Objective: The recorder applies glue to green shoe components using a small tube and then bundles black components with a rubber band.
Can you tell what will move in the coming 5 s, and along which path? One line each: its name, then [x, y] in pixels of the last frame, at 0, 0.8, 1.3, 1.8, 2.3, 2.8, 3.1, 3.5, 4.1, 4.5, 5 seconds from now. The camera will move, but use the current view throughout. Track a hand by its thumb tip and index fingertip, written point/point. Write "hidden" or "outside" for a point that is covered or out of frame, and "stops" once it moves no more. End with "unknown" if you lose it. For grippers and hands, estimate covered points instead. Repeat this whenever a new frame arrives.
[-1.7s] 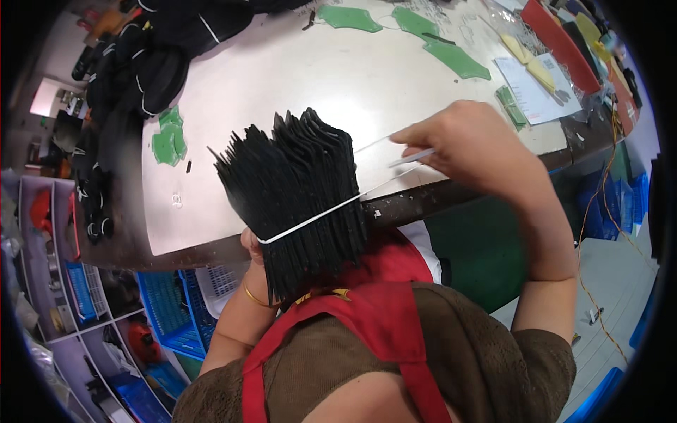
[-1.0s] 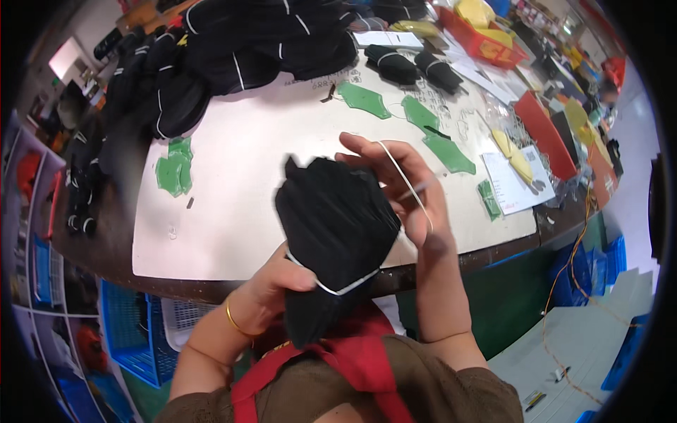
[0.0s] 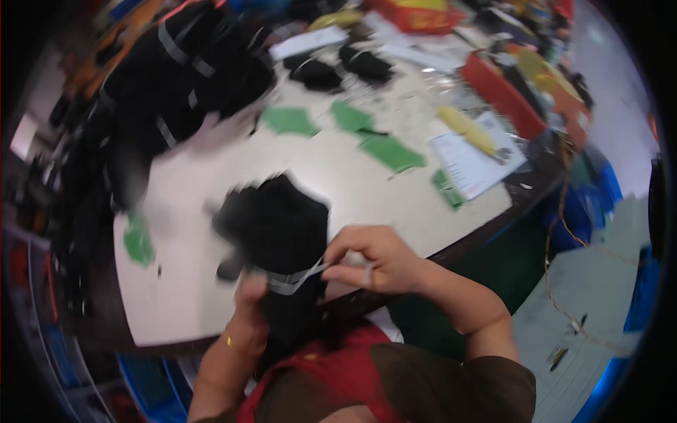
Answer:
large stack of black fabric pieces: [277, 243] [287, 232] [297, 235] [297, 239] [300, 242] [263, 268] [271, 271] [278, 272] [257, 256] [250, 243] [245, 242]
white rubber band: [293, 279] [278, 235] [292, 238] [288, 249] [293, 251] [255, 283] [264, 280] [272, 276] [255, 275] [253, 251] [247, 256]
thin translucent pen-like tube: [368, 274] [325, 265] [353, 256] [419, 340] [405, 200] [392, 137] [480, 177] [409, 213] [384, 214] [360, 226] [320, 248]
flat green shoe pattern piece: [392, 153] [392, 153] [392, 153] [392, 153] [392, 153] [372, 140] [366, 180] stops
left hand: [255, 280]/[289, 238] [301, 265]/[256, 217] [306, 266]/[265, 224] [313, 279]/[260, 222] [303, 289]/[268, 225] [249, 296]/[245, 250] [253, 289]/[245, 248] [263, 292]/[254, 248] [216, 263]/[251, 243] [210, 254]/[249, 237] [200, 260]/[243, 235]
right hand: [328, 285]/[326, 271] [320, 252]/[295, 246] [325, 249]/[326, 240] outside [412, 226]/[406, 217] [399, 157]/[397, 136] [443, 155]/[434, 154] [421, 206]/[394, 210] [393, 190]/[371, 220] [357, 211]/[339, 227] [309, 241]/[294, 244]

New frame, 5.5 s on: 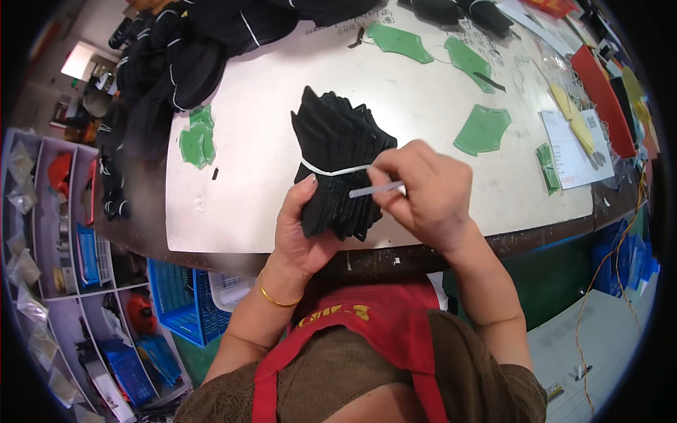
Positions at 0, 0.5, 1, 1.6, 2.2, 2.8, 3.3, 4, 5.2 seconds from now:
large stack of black fabric pieces: [338, 161] [349, 163] [364, 181] [367, 183] [304, 200] [267, 227] [265, 229] [230, 303] hidden
white rubber band: [333, 172] [347, 171] [367, 173] [369, 175] [301, 220] [268, 239] [265, 243] [236, 311] hidden
thin translucent pen-like tube: [378, 189] [395, 194] [418, 201] [425, 222] [480, 111] [473, 48] [455, 44] [273, 132] [496, 55]
flat green shoe pattern piece: [482, 129] [482, 129] [482, 129] [482, 129] [476, 139] [430, 91] [399, 89] [194, 153] [194, 153]
left hand: [290, 175]/[342, 165] [337, 179]/[332, 145] [352, 228]/[344, 156] [359, 227]/[348, 159] [281, 246]/[288, 186] [261, 268]/[250, 220] [263, 272]/[249, 218] [230, 335]/[228, 295] [304, 241]/[301, 233]
right hand: [374, 173]/[381, 169] [444, 160]/[437, 158] [375, 201]/[379, 199] [380, 217]/[387, 215] [494, 138]/[469, 103] [452, 67]/[442, 60] [430, 65]/[422, 61] [266, 143]/[268, 141] [479, 59]/[477, 65]

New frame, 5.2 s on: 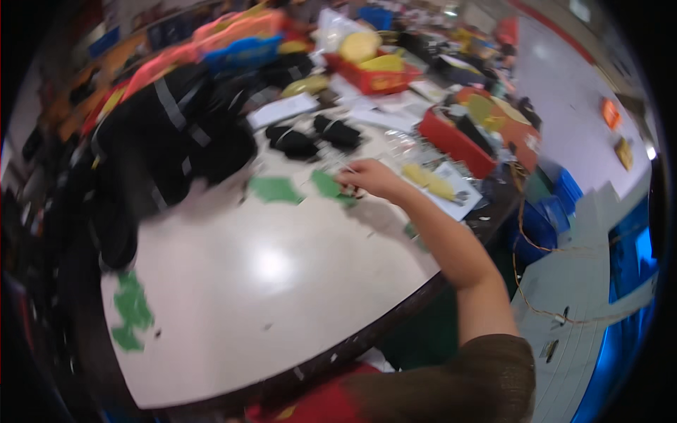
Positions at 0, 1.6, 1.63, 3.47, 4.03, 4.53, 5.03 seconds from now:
thin translucent pen-like tube: [347, 171] hidden hidden hidden hidden [549, 313] [292, 296]
small banded bundle of black pieces: [337, 131] [323, 147] [315, 146] [257, 302] [257, 302] [257, 302] [250, 288]
right hand: [334, 182]/[334, 186] [317, 153]/[335, 137] [314, 155]/[332, 135] unknown

